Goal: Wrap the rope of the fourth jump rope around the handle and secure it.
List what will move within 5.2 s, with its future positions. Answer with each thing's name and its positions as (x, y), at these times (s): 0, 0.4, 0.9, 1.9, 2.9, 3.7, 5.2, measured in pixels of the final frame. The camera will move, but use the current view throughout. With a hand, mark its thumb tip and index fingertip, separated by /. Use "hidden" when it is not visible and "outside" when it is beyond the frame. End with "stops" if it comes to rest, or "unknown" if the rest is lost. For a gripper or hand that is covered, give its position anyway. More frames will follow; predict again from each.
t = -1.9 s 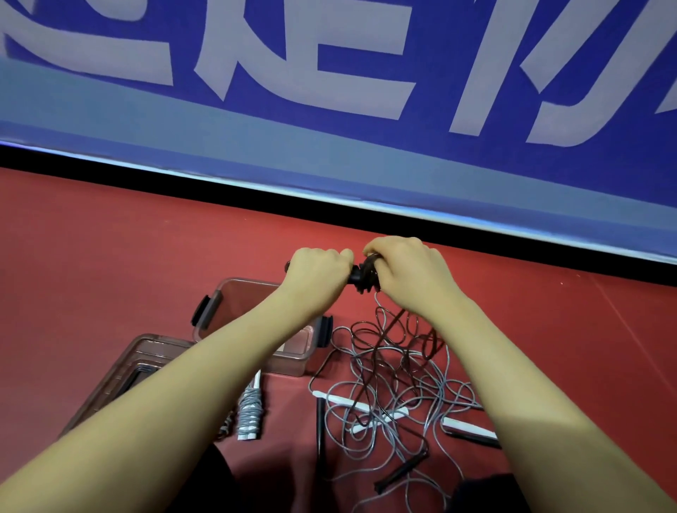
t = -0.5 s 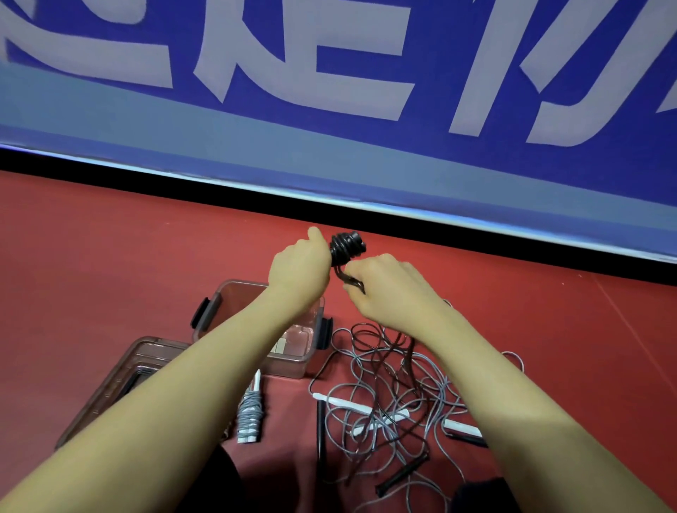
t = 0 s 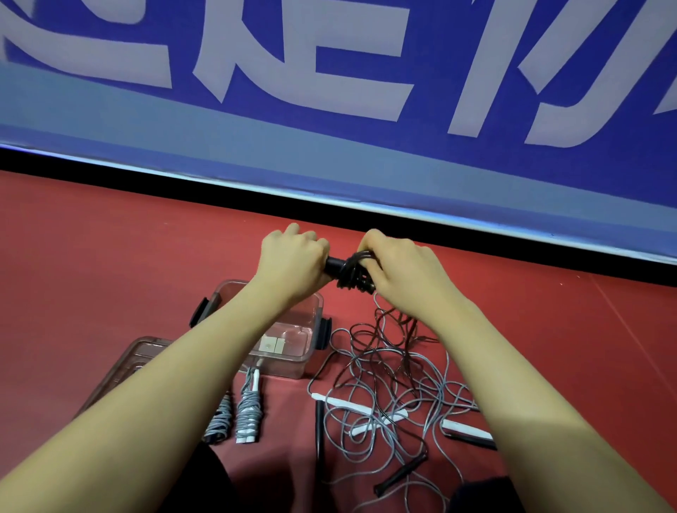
black jump rope with thick dark cord: (348, 272) (367, 292) (377, 252) (354, 281) (372, 305) (331, 219) (352, 306)
left hand: (324, 286)/(304, 271) (330, 280)/(325, 284) (368, 257)/(357, 238) (324, 265)/(328, 257) (358, 270)/(344, 277) (322, 240)/(305, 232) (318, 293)/(319, 292)
right hand: (362, 252)/(359, 246) (379, 256)/(378, 257) (387, 257)/(388, 259) (368, 260)/(356, 250) (368, 252)/(379, 261) (351, 287)/(358, 290) (363, 259)/(351, 252)

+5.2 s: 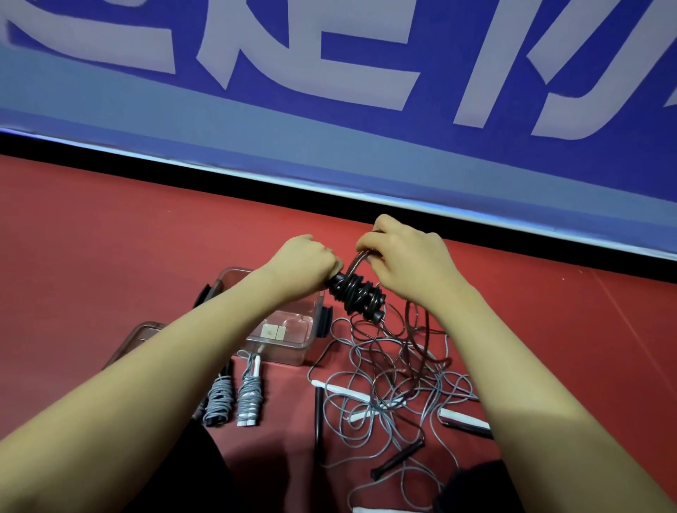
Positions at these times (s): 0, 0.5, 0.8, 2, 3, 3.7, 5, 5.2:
black jump rope with thick dark cord: (353, 293) (361, 265) (356, 202) (323, 234) (353, 288) (338, 284) (372, 304) (377, 301)
left hand: (320, 280)/(320, 278) (351, 252)/(339, 256) (359, 234)/(347, 236) (293, 248)/(293, 231) (330, 272)/(335, 268) (318, 269)/(322, 264) (344, 284)/(337, 284) (362, 271)/(344, 275)
right hand: (365, 246)/(353, 238) (369, 250)/(362, 243) (370, 242)/(361, 226) (352, 246)/(359, 249) (380, 210)/(365, 214) (355, 268)/(356, 272) (375, 212)/(381, 240) (380, 220)/(389, 244)

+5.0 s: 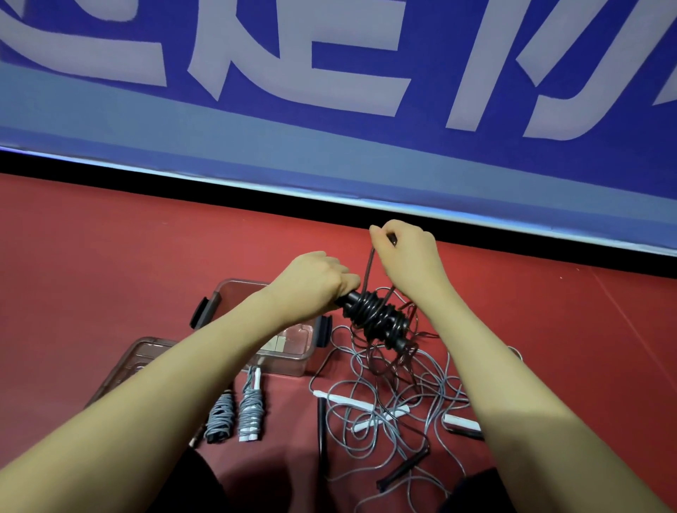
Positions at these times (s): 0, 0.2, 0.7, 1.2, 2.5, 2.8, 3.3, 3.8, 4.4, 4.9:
black jump rope with thick dark cord: (372, 315) (377, 312) (390, 306) (370, 293) (330, 204) (328, 213) (332, 254) (355, 290) (359, 303) (351, 314)
left hand: (343, 295)/(336, 296) (361, 282)/(343, 287) (352, 257)/(392, 252) (349, 259)/(365, 252) (327, 240)/(325, 191) (315, 246)/(315, 203) (304, 260)/(306, 246) (321, 286)/(321, 269) (332, 277)/(335, 274) (337, 276)/(328, 278)
right hand: (372, 222)/(379, 250) (377, 230)/(387, 254) (357, 230)/(379, 249) (388, 258)/(368, 241) (354, 253)/(356, 265) (335, 293)/(348, 298) (368, 262)/(358, 259) (371, 249)/(358, 243) (367, 265)/(384, 273) (366, 266)/(376, 262)

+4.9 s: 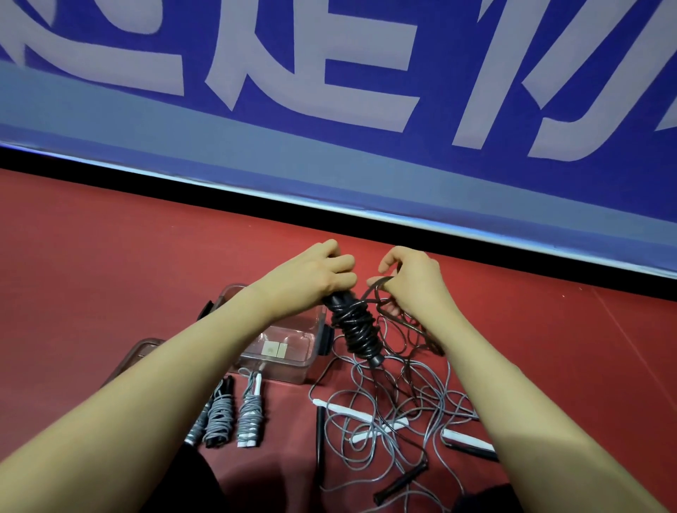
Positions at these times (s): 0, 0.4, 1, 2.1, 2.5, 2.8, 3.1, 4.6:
black jump rope with thick dark cord: (355, 323) (366, 332) (350, 222) (352, 304) (364, 316) (358, 233) (336, 225) (343, 299)
left hand: (343, 285)/(335, 287) (359, 284)/(354, 289) (332, 248)/(325, 223) (314, 294)/(314, 282) (345, 283)/(335, 287) (344, 259)/(338, 234) (326, 251)/(313, 228) (316, 267)/(323, 256)
right hand: (372, 277)/(381, 273) (363, 268)/(382, 257) (342, 300)/(352, 296) (363, 262)/(354, 271) (372, 253)/(382, 262) (372, 258)/(380, 265) (339, 273)/(354, 282) (333, 282)/(338, 264)

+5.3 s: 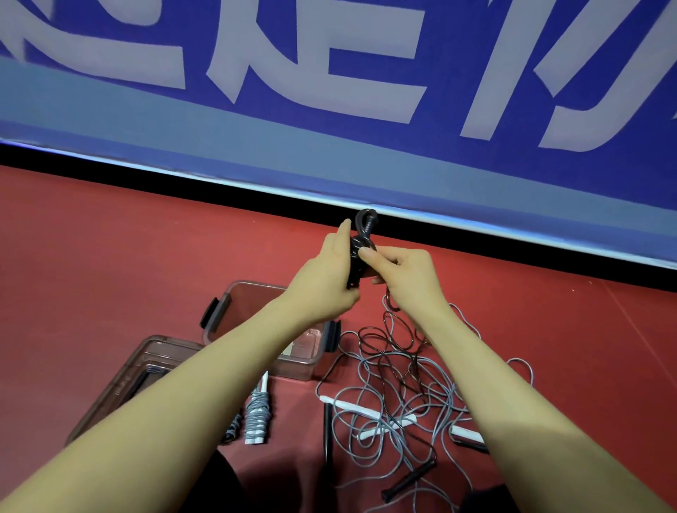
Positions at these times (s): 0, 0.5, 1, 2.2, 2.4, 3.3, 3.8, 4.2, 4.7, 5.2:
black jump rope with thick dark cord: (359, 254) (351, 233) (360, 237) (367, 233) (372, 224) (363, 237) (374, 231) (358, 240) (376, 234) (362, 238)
left hand: (358, 284)/(351, 215) (339, 258)/(348, 204) (369, 270)/(368, 207) (385, 258)/(361, 204) (363, 255)/(363, 205) (382, 258)/(358, 228) (366, 255)/(355, 211) (364, 266)/(358, 240) (368, 254)/(364, 210) (363, 267)/(353, 234)
right hand: (361, 246)/(352, 247) (363, 247)/(345, 239) (375, 232)/(371, 224) (380, 232)/(388, 230) (375, 232)/(384, 228) (390, 239)/(380, 220) (383, 244)/(369, 226) (380, 251)/(380, 221) (388, 244)/(380, 221) (380, 250)/(373, 215)

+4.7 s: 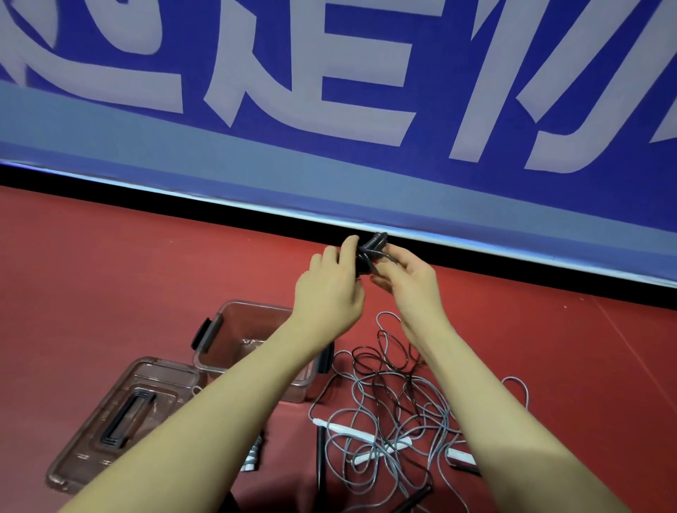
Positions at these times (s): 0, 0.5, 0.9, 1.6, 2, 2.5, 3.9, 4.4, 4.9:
black jump rope with thick dark cord: (366, 257) (352, 261) (356, 265) (353, 274) (350, 280) (353, 287) (362, 292) (367, 277) (363, 274)
left hand: (358, 277)/(354, 233) (354, 289)/(344, 257) (350, 278)/(348, 243) (353, 297)/(353, 270) (345, 307)/(348, 281) (355, 313)/(343, 291) (369, 265)/(360, 291) (375, 269)/(366, 281) (374, 271)/(361, 282)
right hand: (377, 267)/(369, 244) (370, 273)/(362, 239) (374, 261)/(387, 262) (373, 271)/(383, 245) (371, 276)/(369, 258) (369, 284)/(373, 267) (382, 278)/(374, 263) (383, 270)/(380, 258) (380, 274)/(376, 264)

